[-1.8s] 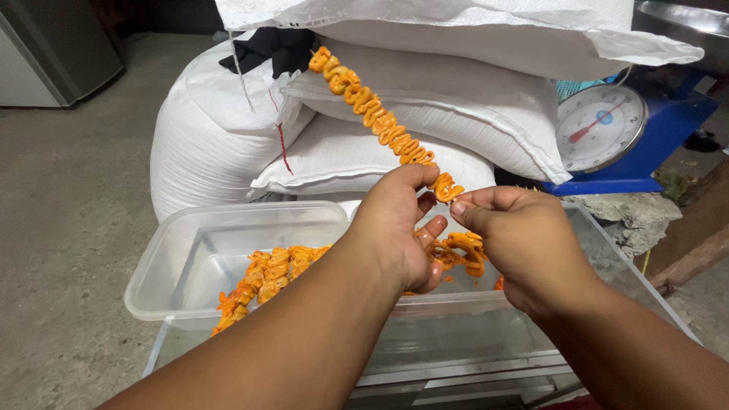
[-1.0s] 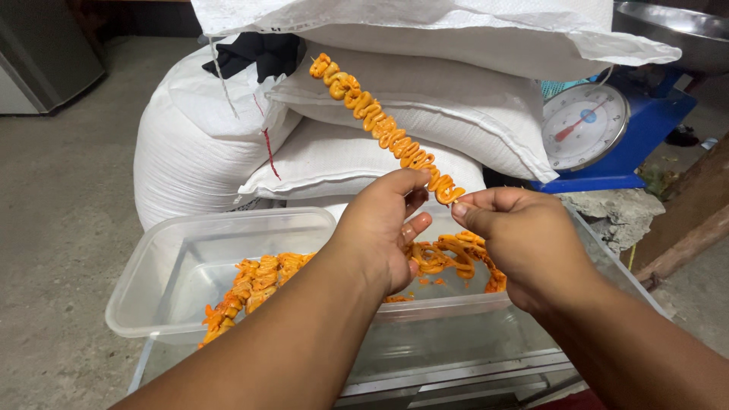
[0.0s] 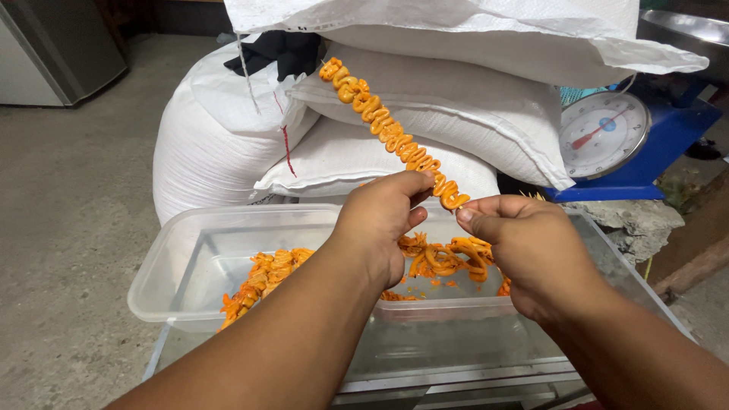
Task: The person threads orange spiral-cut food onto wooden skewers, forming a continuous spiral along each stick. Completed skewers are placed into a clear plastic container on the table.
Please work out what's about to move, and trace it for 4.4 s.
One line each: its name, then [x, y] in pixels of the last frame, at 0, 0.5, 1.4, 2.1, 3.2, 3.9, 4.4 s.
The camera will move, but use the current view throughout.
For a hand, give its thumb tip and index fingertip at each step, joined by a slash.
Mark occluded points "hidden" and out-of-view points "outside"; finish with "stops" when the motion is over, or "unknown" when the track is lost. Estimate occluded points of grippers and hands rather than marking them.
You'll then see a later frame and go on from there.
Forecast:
left hand: [427, 178]/[430, 179] [426, 182]/[427, 186] [412, 157]/[418, 165] [396, 135]/[400, 141] [386, 117]/[396, 122] [384, 102]/[384, 112] [380, 96]/[378, 104]

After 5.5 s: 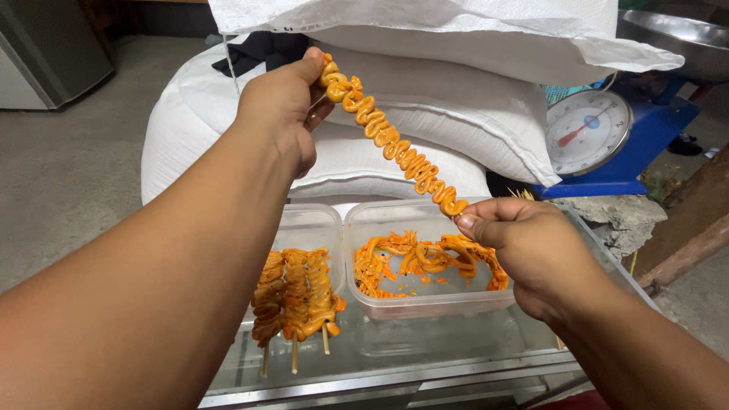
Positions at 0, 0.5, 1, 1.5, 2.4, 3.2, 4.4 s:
wooden skewer threaded with orange spiral food: [385, 136] [388, 137] [365, 144] [382, 136] [390, 136] [393, 150] [387, 142]
left hand: [318, 50]/[327, 62] [346, 72]/[353, 88] [361, 123]/[362, 127] [385, 163]/[386, 142] [405, 156]/[401, 155] [426, 184]/[420, 175] [436, 190]/[418, 184]
right hand: [464, 222]/[456, 220] [463, 221]/[455, 219] [435, 228]/[427, 230] [447, 218]/[435, 224] [457, 228]/[445, 230] stops

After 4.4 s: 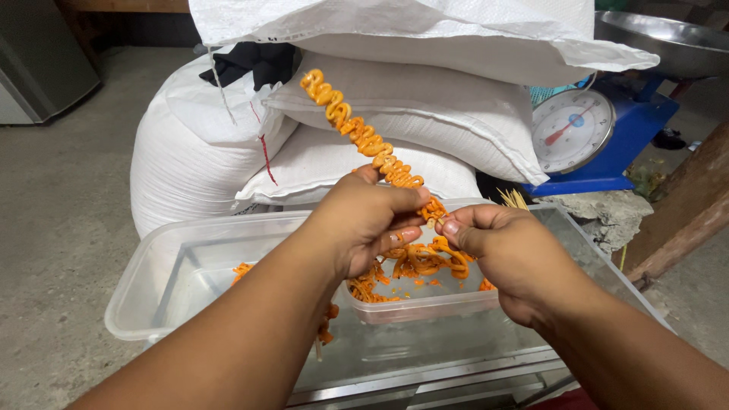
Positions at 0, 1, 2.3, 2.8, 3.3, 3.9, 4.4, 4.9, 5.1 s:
wooden skewer threaded with orange spiral food: [374, 147] [371, 149] [373, 143] [374, 172] [383, 174] [388, 173] [385, 173] [374, 174] [372, 174]
left hand: [424, 193]/[406, 187] [408, 174]/[382, 148] [356, 125]/[362, 126] [346, 121]/[345, 128] [329, 113]/[326, 120] [320, 106]/[325, 105] [318, 90]/[327, 99] [325, 118]/[331, 125] [330, 120]/[336, 130]
right hand: [446, 230]/[439, 233] [447, 227]/[441, 232] [450, 225]/[439, 238] [455, 255]/[448, 269] [462, 257]/[452, 265] [467, 254]/[456, 263] [467, 253]/[458, 260] [458, 247]/[448, 256] [456, 247]/[448, 258]

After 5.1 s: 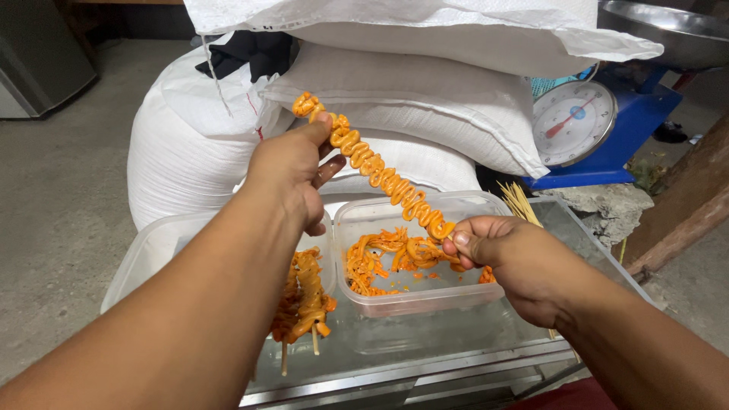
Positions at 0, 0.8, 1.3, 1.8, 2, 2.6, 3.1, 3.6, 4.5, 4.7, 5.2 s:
wooden skewer threaded with orange spiral food: [372, 166] [369, 162] [354, 156] [360, 155] [358, 151] [356, 144] [358, 141] [360, 136] [356, 136] stops
left hand: [329, 112]/[336, 122] [343, 128]/[351, 142] [334, 122]/[331, 134] [351, 127]/[349, 142] [355, 133]/[349, 139] [371, 143]/[363, 150] [384, 151]/[381, 157] [389, 162]/[361, 160] [378, 149]/[301, 144] [373, 146]/[299, 147] [385, 149]/[386, 159]
right hand: [457, 240]/[449, 252] [452, 236]/[448, 249] [432, 237]/[434, 250] [443, 234]/[440, 241] [438, 232]/[433, 240] [439, 225]/[432, 232] [437, 220]/[428, 226] [437, 214]/[429, 219] stops

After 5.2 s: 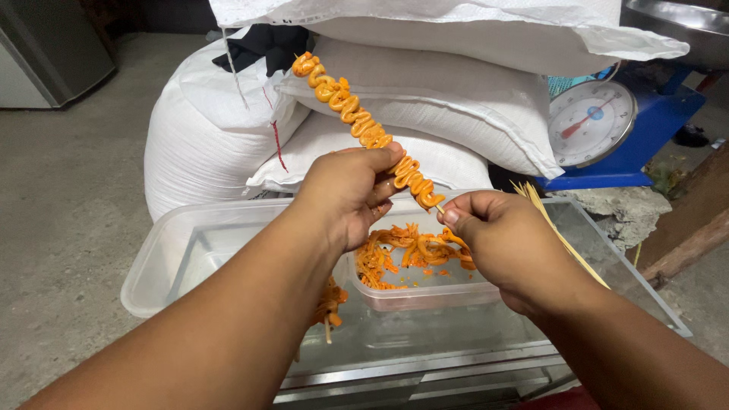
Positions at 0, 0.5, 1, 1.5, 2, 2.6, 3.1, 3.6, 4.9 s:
wooden skewer threaded with orange spiral food: [367, 130] [382, 106] [380, 99] [385, 98] [377, 110] [365, 113] [341, 138] [307, 189] [213, 290]
left hand: [399, 146]/[399, 156] [389, 146]/[398, 151] [422, 159]/[418, 152] [393, 157]/[396, 154] [403, 164]/[407, 157] [397, 136]/[391, 145] [367, 159]/[365, 162] [309, 185]/[306, 195] [229, 279]/[230, 266]
right hand: [444, 214]/[436, 220] [448, 205]/[437, 215] [443, 202]/[433, 218] [446, 201]/[435, 210] [440, 207]/[446, 202] [441, 219]/[447, 216] [426, 232]/[425, 229] [503, 207]/[502, 193] [423, 268]/[412, 219]

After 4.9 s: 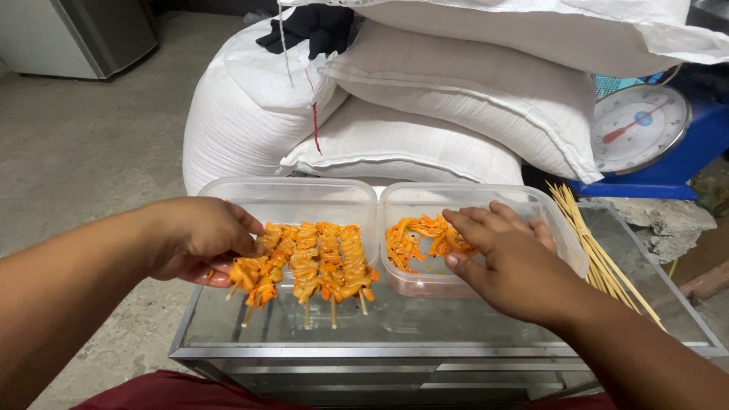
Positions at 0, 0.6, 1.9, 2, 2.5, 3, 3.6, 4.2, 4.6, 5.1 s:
left hand: [261, 254]/[262, 241] [263, 256]/[259, 260] [260, 254]/[245, 259] [264, 250]/[255, 253] [260, 236]/[280, 218] [364, 209]/[374, 162] [371, 234]/[377, 186] [375, 242]/[380, 196] [377, 246]/[383, 200] [381, 248]/[386, 202]
right hand: [453, 262]/[446, 212] [452, 266]/[447, 216] [449, 260]/[450, 220] [451, 263]/[451, 223] [478, 235]/[480, 218] [584, 206]/[594, 203] [587, 287]/[611, 288] [609, 314]/[619, 317] [642, 304]/[652, 315] [671, 244]/[663, 243]

